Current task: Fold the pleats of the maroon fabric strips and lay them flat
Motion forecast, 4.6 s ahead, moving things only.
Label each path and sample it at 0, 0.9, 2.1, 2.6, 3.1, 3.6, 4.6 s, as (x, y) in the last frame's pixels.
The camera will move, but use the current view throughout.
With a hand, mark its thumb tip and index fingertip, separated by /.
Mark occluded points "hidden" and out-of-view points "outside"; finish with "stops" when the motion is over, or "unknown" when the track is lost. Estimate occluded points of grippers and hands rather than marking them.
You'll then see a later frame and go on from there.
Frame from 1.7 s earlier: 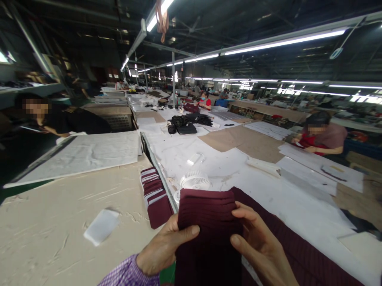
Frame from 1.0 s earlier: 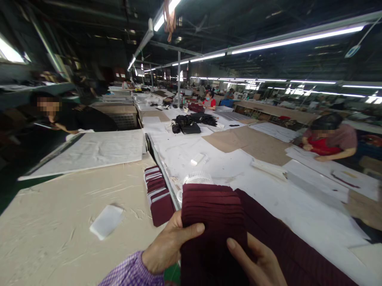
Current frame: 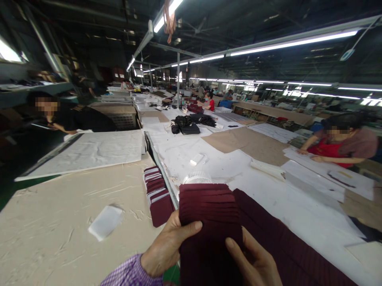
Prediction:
pleated maroon fabric stack: (211, 234) (210, 237) (209, 232) (207, 233) (205, 232) (205, 231) (203, 233)
left hand: (206, 224)/(208, 209) (207, 228)/(210, 208) (206, 225)/(208, 208) (205, 226)/(207, 206) (204, 227)/(206, 208) (198, 215)/(202, 205) (200, 223)/(203, 207)
right hand: (226, 237)/(219, 221) (235, 233)/(237, 218) (222, 233)/(215, 227) (227, 233)/(228, 221) (224, 237)/(224, 222) (215, 233)/(210, 219) (224, 234)/(227, 218)

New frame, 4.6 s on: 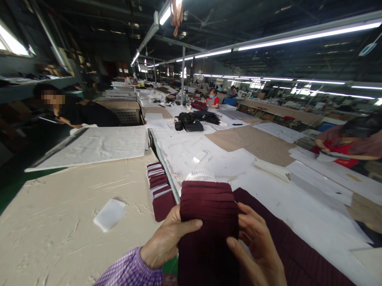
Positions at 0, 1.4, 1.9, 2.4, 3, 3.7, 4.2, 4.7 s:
pleated maroon fabric stack: (209, 232) (210, 229) (208, 231) (209, 230) (210, 230) (216, 236) (248, 253) outside
left hand: (206, 222)/(209, 206) (206, 224)/(207, 207) (206, 224)/(210, 204) (208, 224)/(209, 203) (203, 209)/(206, 200) (213, 223)/(215, 208) (238, 251)/(234, 235) unknown
right hand: (230, 234)/(234, 218) (218, 231)/(217, 221) (224, 233)/(223, 225) (224, 227)/(219, 218) (224, 227)/(218, 219) (228, 228)/(224, 212) (277, 251)/(265, 244) outside

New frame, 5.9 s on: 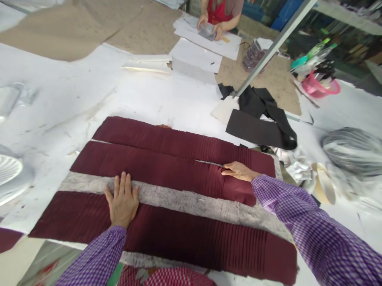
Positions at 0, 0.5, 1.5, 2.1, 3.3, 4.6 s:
right hand: (221, 173)/(224, 173) (221, 173)/(224, 173) (221, 173)/(224, 168) (222, 172)/(225, 169) (231, 187)/(222, 185) (229, 173)/(229, 174)

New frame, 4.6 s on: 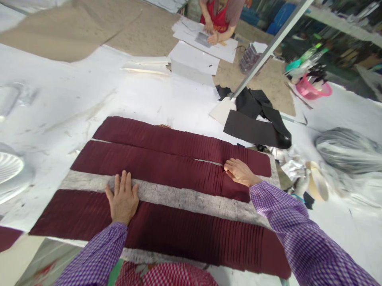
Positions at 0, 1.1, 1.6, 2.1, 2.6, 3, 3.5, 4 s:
right hand: (227, 171)/(227, 172) (241, 176)/(242, 174) (240, 177)/(242, 174) (247, 181)/(250, 176) (249, 185)/(251, 186) (248, 184)/(252, 188) (249, 182)/(253, 176) (216, 180)/(222, 168)

